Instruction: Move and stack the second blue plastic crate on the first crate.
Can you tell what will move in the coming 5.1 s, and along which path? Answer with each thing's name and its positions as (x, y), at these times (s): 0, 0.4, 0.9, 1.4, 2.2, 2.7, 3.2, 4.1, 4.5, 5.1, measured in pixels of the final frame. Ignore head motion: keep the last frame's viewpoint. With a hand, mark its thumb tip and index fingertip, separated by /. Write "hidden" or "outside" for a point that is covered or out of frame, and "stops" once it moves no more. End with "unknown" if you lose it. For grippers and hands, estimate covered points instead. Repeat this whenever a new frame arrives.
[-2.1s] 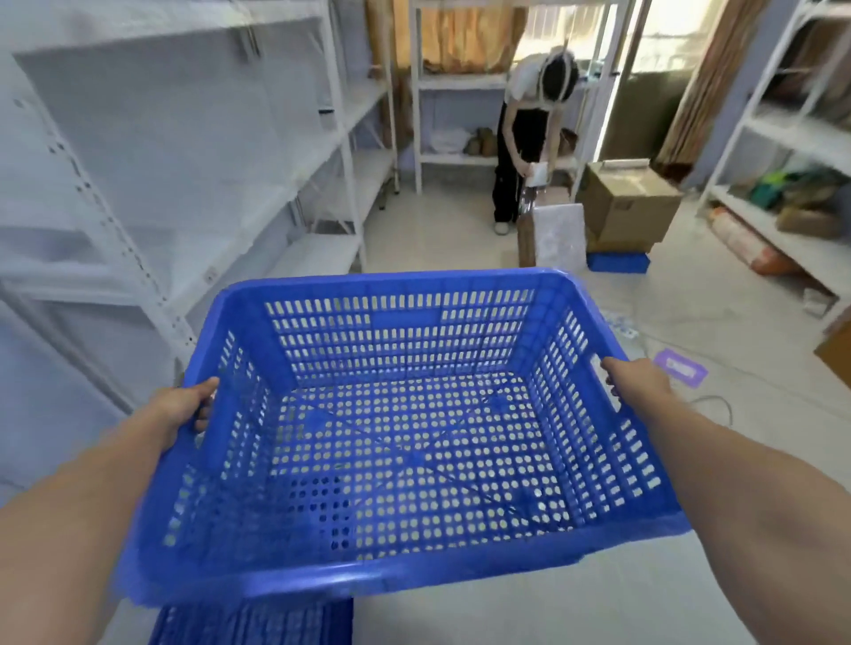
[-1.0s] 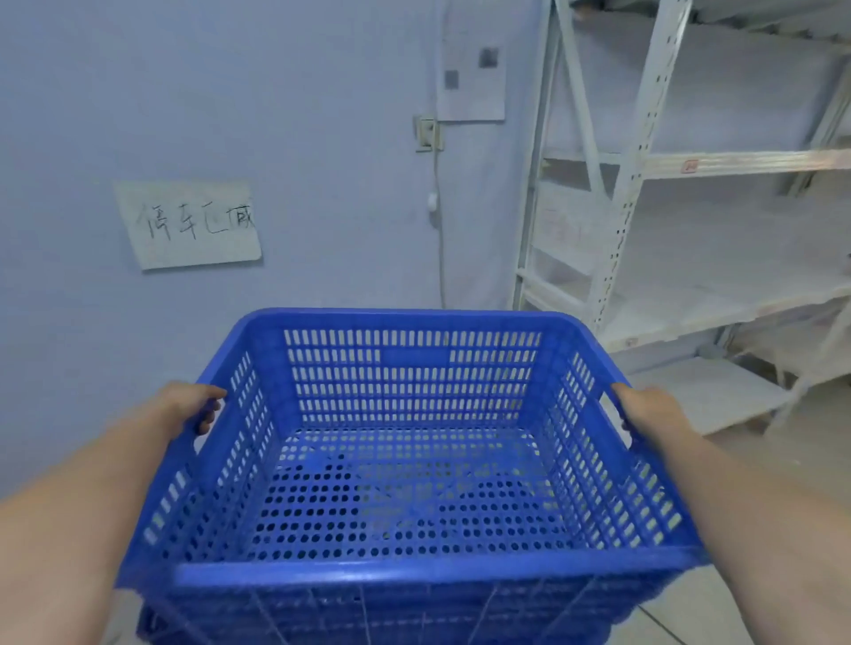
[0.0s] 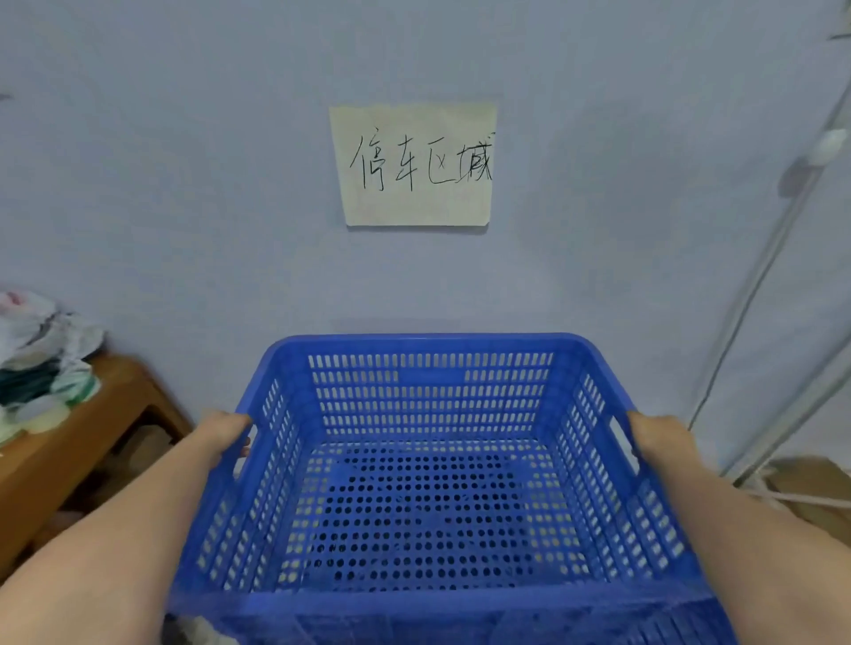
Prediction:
blue perforated plastic crate: (432, 485) (397, 438) (402, 463) (411, 462) (416, 467) (405, 466) (411, 465) (409, 466) (408, 467) (415, 453)
left hand: (246, 429)/(245, 437) (264, 404)/(256, 412) (304, 426)/(285, 444) (312, 437)/(309, 448) (308, 452)/(297, 452) (308, 443)/(290, 448) (313, 446)/(296, 450) (297, 450)/(296, 458) (298, 449)/(297, 453) (358, 421)/(358, 421)
right hand: (627, 414)/(635, 448) (560, 399)/(576, 427) (547, 456)/(557, 481) (546, 453)/(561, 481) (548, 479)/(556, 487) (538, 478)/(548, 485) (541, 481)/(545, 489) (539, 480)/(537, 482) (537, 480)/(536, 486) (490, 456)/(495, 456)

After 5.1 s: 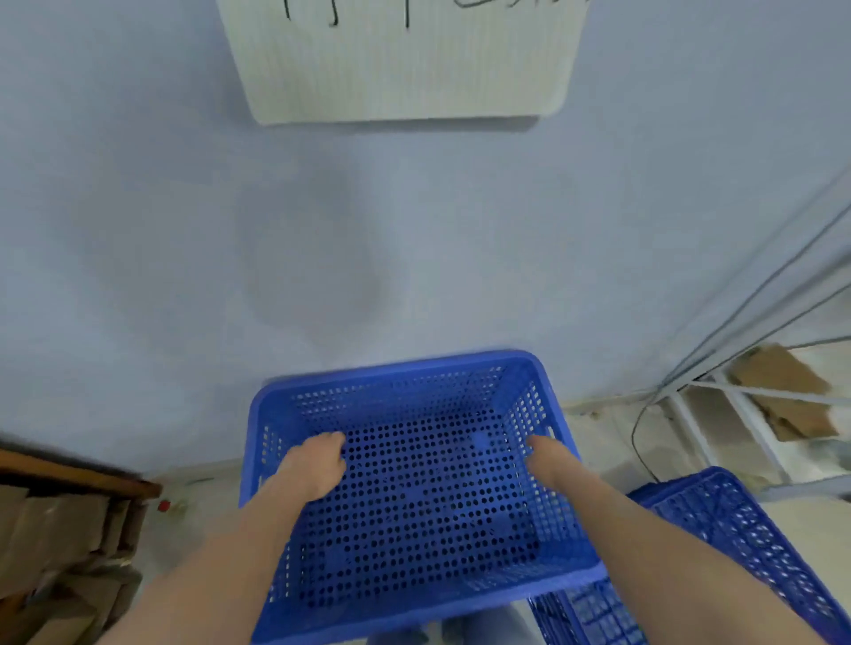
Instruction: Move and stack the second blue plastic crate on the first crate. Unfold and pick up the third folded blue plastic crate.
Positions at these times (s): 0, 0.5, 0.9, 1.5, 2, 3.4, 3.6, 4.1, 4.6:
blue perforated plastic crate: (705, 559) (705, 559) (705, 559) (705, 559) (705, 559) (703, 593) (725, 619) (728, 640) outside
left hand: (341, 452)/(338, 444) (529, 400)/(523, 386) outside/(840, 358) outside outside outside outside outside/(753, 641) outside/(753, 635)
right hand: (531, 457)/(531, 448) (718, 507)/(712, 459) outside outside outside outside outside outside outside

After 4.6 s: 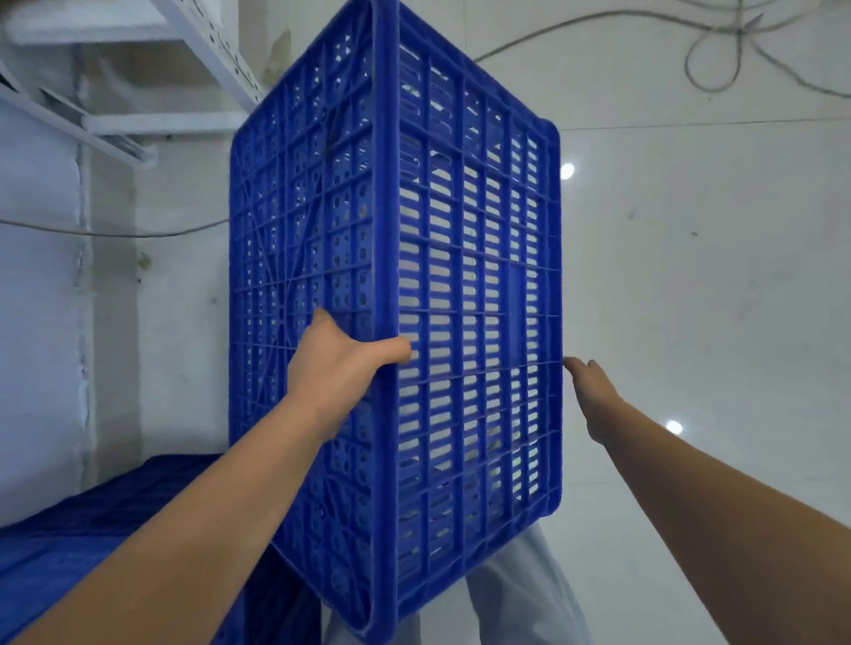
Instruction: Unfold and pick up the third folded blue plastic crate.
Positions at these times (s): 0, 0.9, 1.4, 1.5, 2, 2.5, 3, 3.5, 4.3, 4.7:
blue perforated plastic crate: (392, 319) (369, 299) (341, 313) (346, 314) (390, 311) (423, 300) (438, 294) stops
left hand: (418, 344)/(343, 303) (249, 329)/(263, 314) (226, 343)/(235, 342) (233, 344)/(243, 343) (294, 371)/(305, 374) (358, 389)/(361, 390) (318, 193)/(248, 112) (296, 219)/(221, 191) (290, 347)/(209, 371) (436, 419)/(373, 336)
right hand: (563, 354)/(581, 361) (501, 318)/(509, 349) (458, 316)/(473, 338) (468, 310)/(488, 322) (512, 282)/(545, 285) (547, 243)/(567, 243) (563, 283)/(615, 259) (560, 245)/(585, 222) (504, 187)/(505, 145) (516, 174)/(484, 143)

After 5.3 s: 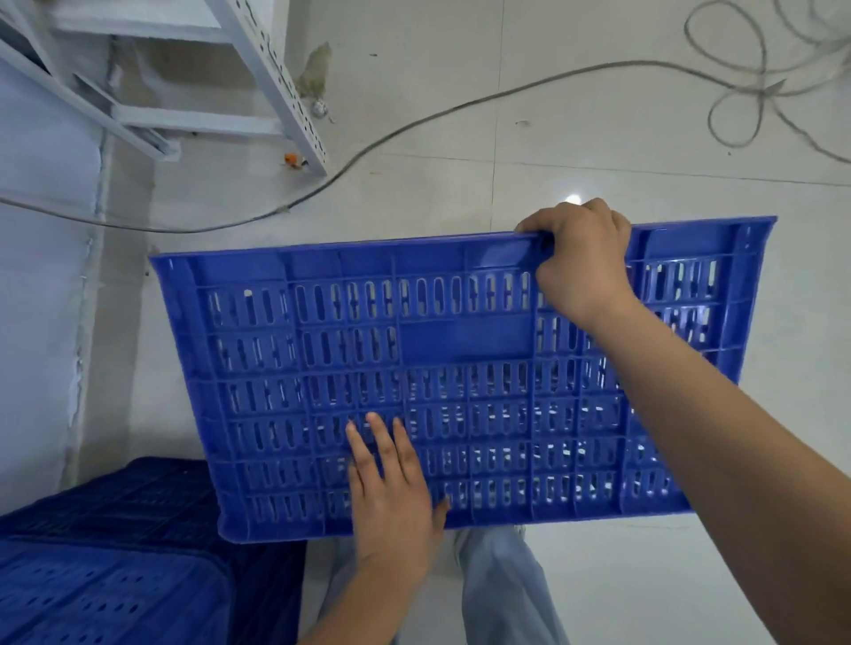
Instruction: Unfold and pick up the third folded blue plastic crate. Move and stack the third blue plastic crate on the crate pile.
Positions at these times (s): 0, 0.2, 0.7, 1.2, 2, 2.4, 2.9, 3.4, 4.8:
blue perforated plastic crate: (459, 379) (445, 348) (435, 282) (447, 337) (439, 345) (444, 363) (452, 456) hidden hidden
left hand: (451, 540)/(389, 437) (429, 548)/(378, 455) (387, 416)/(362, 413) (294, 418)/(302, 436) (264, 339)/(227, 335) (245, 326)/(233, 338) outside unknown
right hand: (565, 257)/(520, 218) (556, 285)/(515, 249) (510, 460)/(490, 431) (493, 492)/(474, 461) (630, 351)/(647, 357) (643, 364)/(663, 377) outside unknown

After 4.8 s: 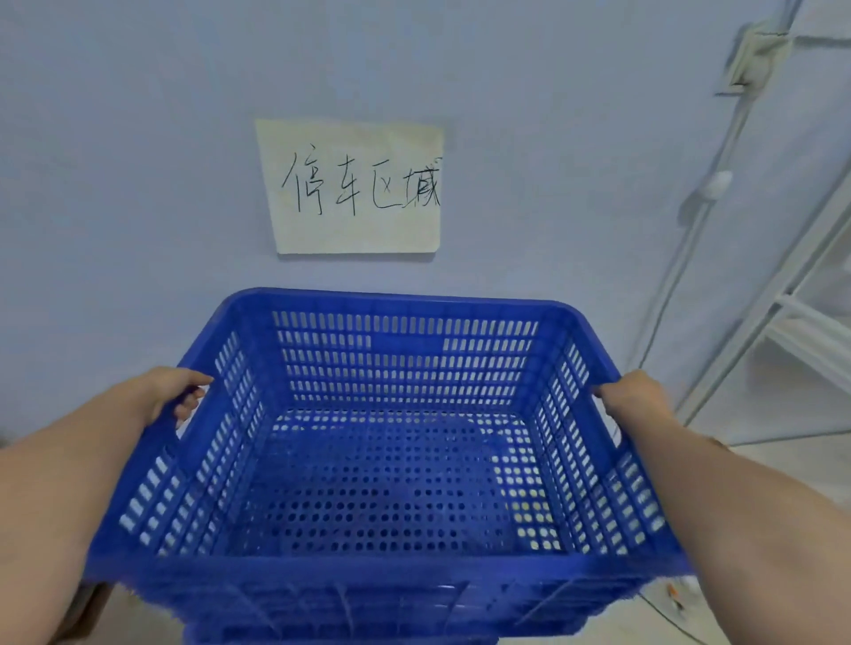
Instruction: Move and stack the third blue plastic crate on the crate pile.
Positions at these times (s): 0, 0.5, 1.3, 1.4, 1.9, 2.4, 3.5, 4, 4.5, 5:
blue perforated plastic crate: (396, 452) (363, 463) (344, 456) (350, 456) (357, 462) (347, 460) (344, 462) (352, 459) (355, 468) (350, 463)
left hand: (208, 384)/(190, 394) (172, 417)/(155, 435) (173, 417)/(164, 431) (178, 416)/(167, 430) (188, 427)/(178, 438) (180, 425)/(174, 434) (183, 422)/(174, 435) (173, 438)/(150, 439) (142, 486)/(124, 478) (147, 480)/(133, 477)
right hand: (597, 394)/(610, 404) (533, 389)/(547, 399) (508, 402)/(508, 415) (511, 401)/(511, 413) (522, 406)/(522, 410) (519, 414)/(526, 413) (518, 412)/(529, 414) (516, 412)/(526, 411) (518, 431)/(533, 398) (525, 438)/(529, 392)

